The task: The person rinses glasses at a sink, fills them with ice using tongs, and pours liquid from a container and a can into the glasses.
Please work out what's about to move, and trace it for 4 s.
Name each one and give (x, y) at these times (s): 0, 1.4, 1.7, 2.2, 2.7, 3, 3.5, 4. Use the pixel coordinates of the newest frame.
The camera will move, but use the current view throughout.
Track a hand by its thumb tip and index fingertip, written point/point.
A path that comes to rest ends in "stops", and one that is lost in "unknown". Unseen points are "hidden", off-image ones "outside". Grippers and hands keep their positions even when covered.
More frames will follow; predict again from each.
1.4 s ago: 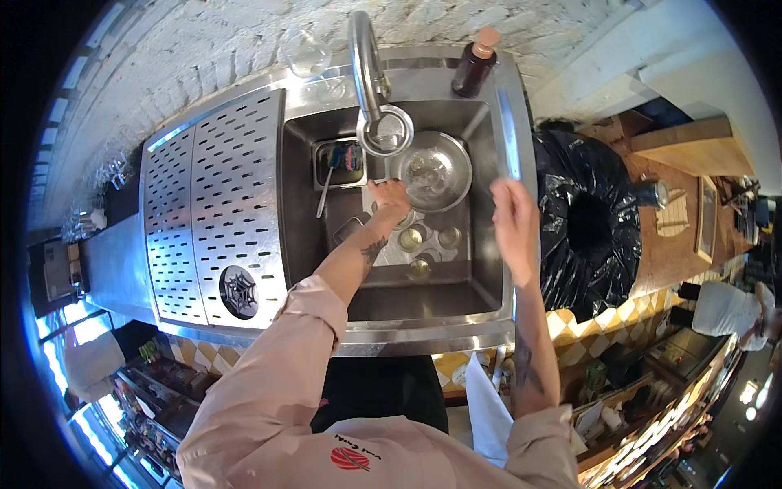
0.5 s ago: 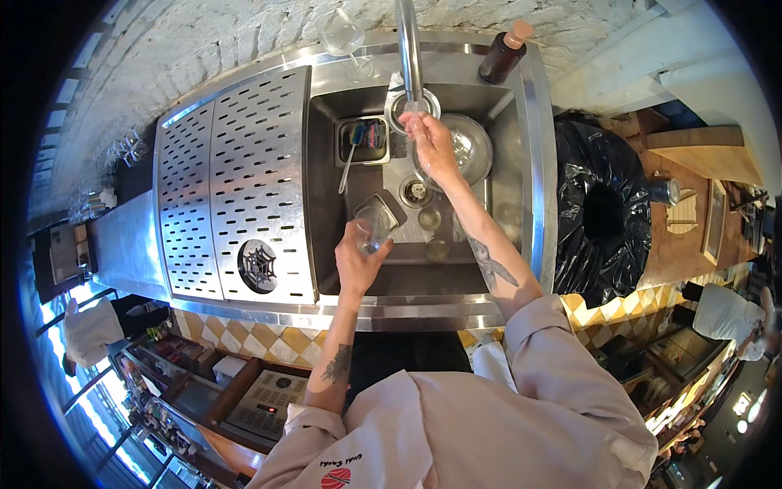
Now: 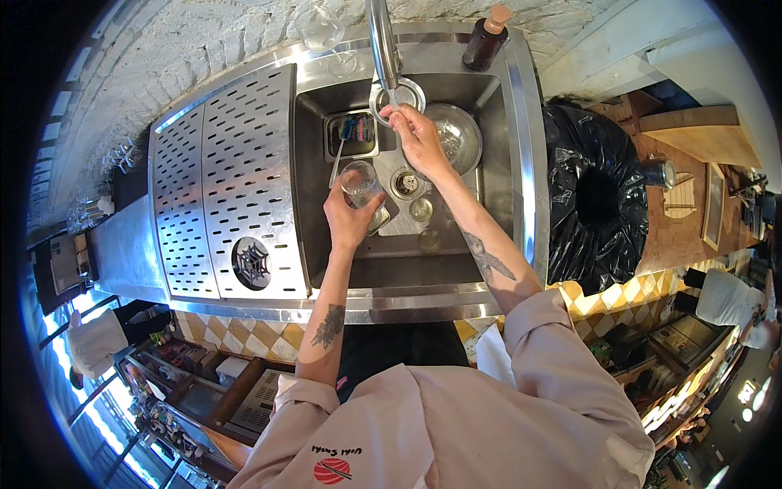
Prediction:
clear drinking glass: (358, 185) (399, 126) (398, 124) (401, 132) (410, 111) (393, 120) (399, 130) (388, 105)
translucent straw: hidden (488, 197) (487, 205) (485, 213) (500, 231) (467, 216) (448, 179) (430, 146)
left hand: (380, 194)/(357, 174) (408, 141)/(391, 119) (416, 142)/(398, 118) (410, 145)/(395, 124) (402, 91)/(425, 102) (381, 109)/(407, 112) (399, 110)/(412, 118) (413, 97)/(413, 98)
right hand: (390, 115)/(382, 116) (509, 190)/(501, 187) (507, 198)/(501, 194) (506, 209)/(500, 204) (521, 209)/(509, 213) (471, 155)/(464, 159) (436, 81)/(450, 107) (421, 103)/(409, 113)

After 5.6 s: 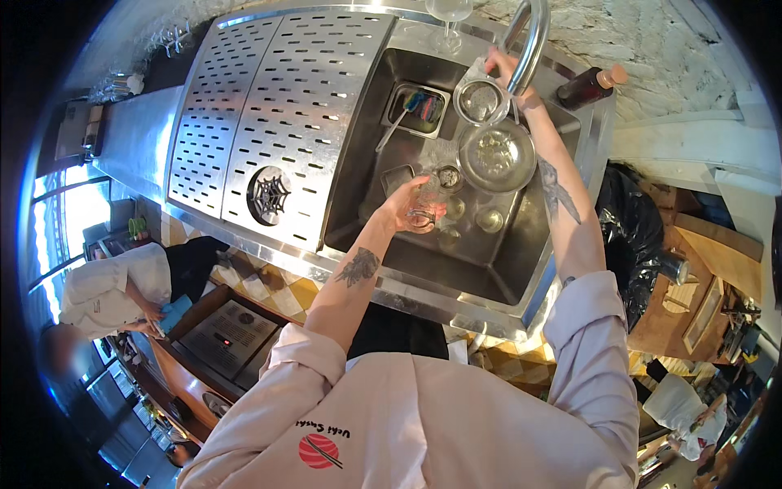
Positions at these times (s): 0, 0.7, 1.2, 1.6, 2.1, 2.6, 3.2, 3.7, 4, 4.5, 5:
clear drinking glass: (426, 205) (396, 209) (390, 227) (396, 208) (454, 183) (232, 199) (133, 252) (110, 286) (108, 308) (122, 331) (128, 341)
translucent straw: hidden hidden hidden (536, 164) (590, 291) hidden hidden hidden hidden (127, 341) (133, 351)
left hand: (426, 177)/(435, 198) (426, 188)/(429, 195) (407, 204)/(403, 215) (414, 179)/(417, 188) (464, 208)/(494, 214) (236, 237)/(243, 207) (137, 256)/(135, 249) (110, 284)/(109, 284) (108, 303)/(107, 307) (120, 320)/(122, 332) (124, 333)/(129, 342)
right hand: (475, 58)/(473, 65) (519, 177)/(519, 191) (482, 95)/(502, 73) (567, 124)/(550, 123) (619, 266)/(601, 286) (300, 131)/(313, 135) (114, 192)/(117, 191) (106, 289)/(106, 290) (107, 311)/(109, 311) (126, 310)/(126, 309) (116, 307)/(116, 306)

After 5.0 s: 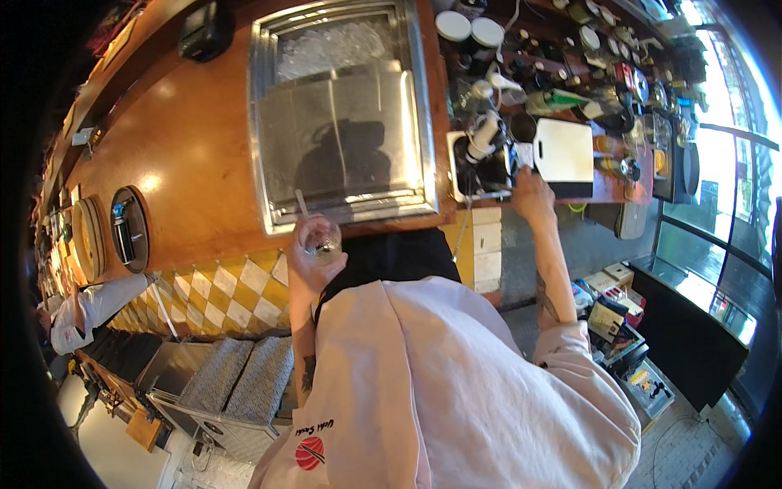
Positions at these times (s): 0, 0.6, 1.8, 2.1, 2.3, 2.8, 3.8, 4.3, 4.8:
clear drinking glass: (320, 240) (257, 205) (269, 150) (267, 152) (270, 150) (267, 152) (290, 85) (295, 86) (271, 131)
translucent straw: (303, 209) (243, 180) (259, 123) (256, 127) (261, 123) (258, 126) hidden hidden hidden
metal ice tongs: hidden (404, 34) (384, 51) (386, 50) (380, 54) (392, 33) (363, 35) (339, 74) (375, 35)
large ice block: hidden hidden hidden hidden hidden hidden (329, 31) (301, 63) hidden
left hand: (342, 255)/(327, 227) (275, 218)/(261, 193) (278, 164)/(269, 138) (276, 164)/(267, 138) (279, 163)/(270, 134) (276, 166)/(266, 136) (303, 95)/(288, 79) (307, 95)/(288, 75) (286, 140)/(268, 123)
right hand: (516, 188)/(522, 184) (421, 38)/(431, 27) (393, 44)/(401, 35) (397, 53)/(406, 45) (390, 55)/(398, 46) (394, 34)/(410, 33) (378, 46)/(380, 37) (344, 85)/(353, 73) (378, 42)/(392, 33)

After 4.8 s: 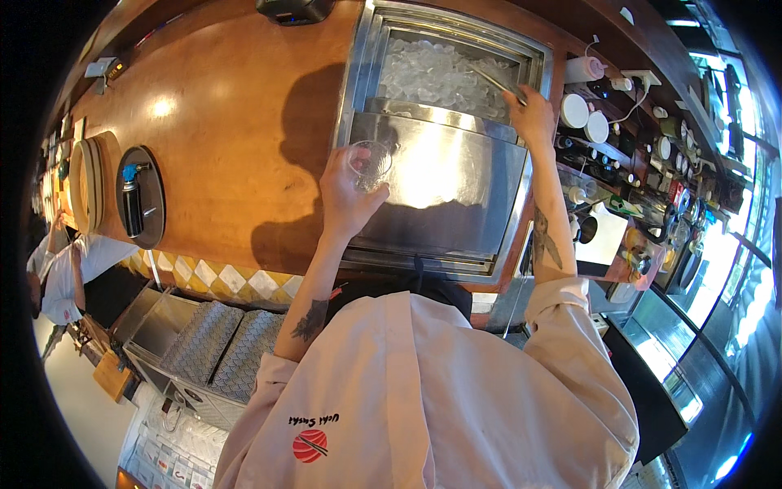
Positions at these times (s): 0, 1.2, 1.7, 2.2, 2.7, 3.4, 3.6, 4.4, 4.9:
clear drinking glass: (368, 165) (371, 147) (362, 160) (364, 148) (389, 131) (376, 148) (373, 157) (360, 162) (386, 110)
translucent straw: hidden (352, 114) (357, 110) (363, 106) (368, 101) (356, 114) (350, 124) (340, 127) hidden
metal ice tongs: (497, 82) (527, 51) (464, 82) (450, 79) (457, 120) (509, 99) (473, 68) (429, 67) (464, 77)
clear ice chunk: hidden (487, 13) (480, 66) stops
ice cube: hidden hidden hidden hidden (395, 122) (376, 148) (373, 157) (360, 162) hidden
left hand: (384, 182)/(366, 153) (384, 168)/(368, 136) (379, 178)/(362, 146) (378, 167)/(362, 135) (386, 152)/(373, 115) (389, 158)/(374, 126) (388, 167)/(372, 134) (375, 171)/(357, 139) (394, 125)/(379, 95)
right hand: (500, 94)/(514, 86) (532, 80)/(538, 70) (469, 97)/(481, 90) (462, 89)/(465, 90) (487, 127)/(490, 105) (526, 116)/(527, 85) (487, 77)/(497, 63) (438, 73)/(444, 67) (489, 88)/(486, 72)

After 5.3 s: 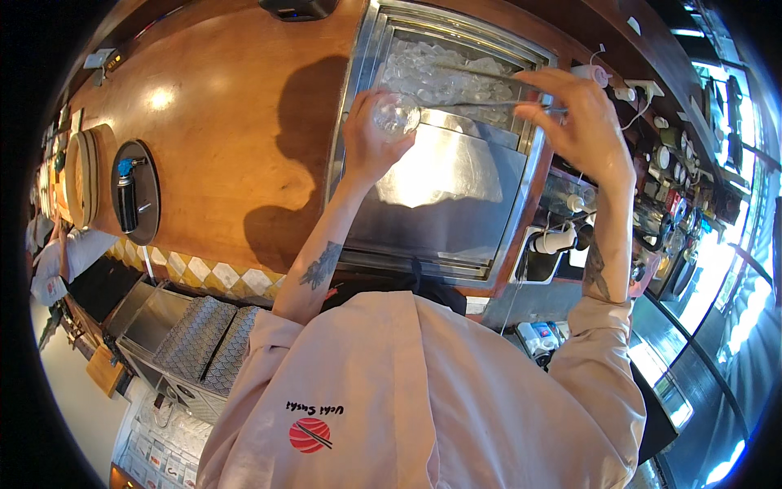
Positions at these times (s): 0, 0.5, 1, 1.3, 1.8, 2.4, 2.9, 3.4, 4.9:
clear drinking glass: (395, 117) (369, 128) (395, 87) (387, 72) (399, 133) (406, 304) (563, 356) (591, 326) (644, 301)
translucent straw: hidden hidden (337, 96) (357, 59) hidden hidden (580, 334) (602, 310) (650, 290)
metal ice tongs: (485, 89) (484, 82) (529, 136) (535, 171) (476, 191) stops
glass carafe of yellow juice: hidden hidden hidden hidden hidden (630, 249) (630, 249) (630, 249) (687, 305)
ice cube: (395, 116) (369, 126) hidden hidden hidden hidden hidden hidden hidden
left hand: (410, 130)/(394, 98) (387, 140)/(371, 110) (393, 102)/(393, 75) (398, 81)/(400, 65) (403, 150)/(397, 117) (423, 304)/(419, 290) (559, 371)/(570, 350) (591, 331)/(597, 321) (641, 307)/(649, 296)
right hand: (520, 108)/(522, 79) (500, 96)/(508, 87) (534, 156)/(541, 151) (536, 192)/(543, 188) (478, 200)/(493, 191) (458, 197)/(485, 188) (589, 348)/(582, 334) (629, 271)/(637, 266) (685, 295)/(699, 288)

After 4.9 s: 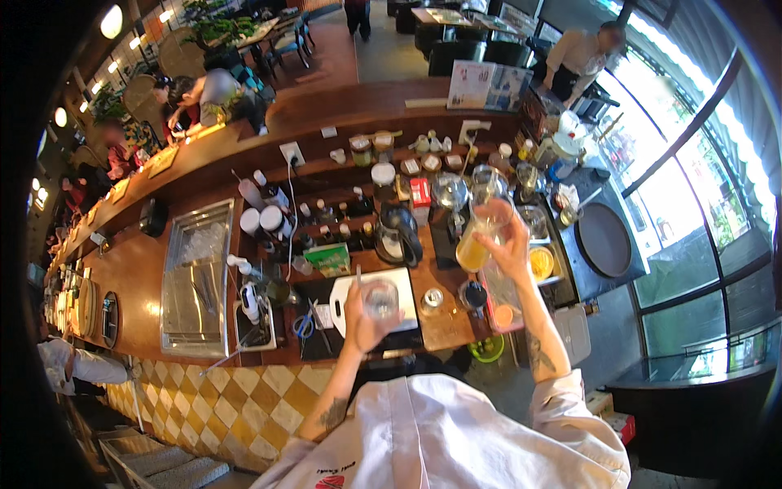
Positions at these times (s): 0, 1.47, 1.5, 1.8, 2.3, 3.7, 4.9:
clear drinking glass: (380, 301) (513, 346) (521, 358) (559, 446) outside outside outside
translucent straw: (358, 279) (523, 314) (530, 325) (584, 422) (592, 484) (600, 485) (585, 480)
glass carafe of yellow juice: (479, 238) (573, 405) (578, 414) outside outside stops
left hand: (399, 313)/(383, 289) (512, 367)/(526, 343) (516, 378)/(532, 355) (543, 461)/(568, 446) outside outside outside
right hand: (473, 235)/(488, 202) (541, 410)/(594, 379) (544, 421)/(598, 391) outside/(613, 484) outside outside outside

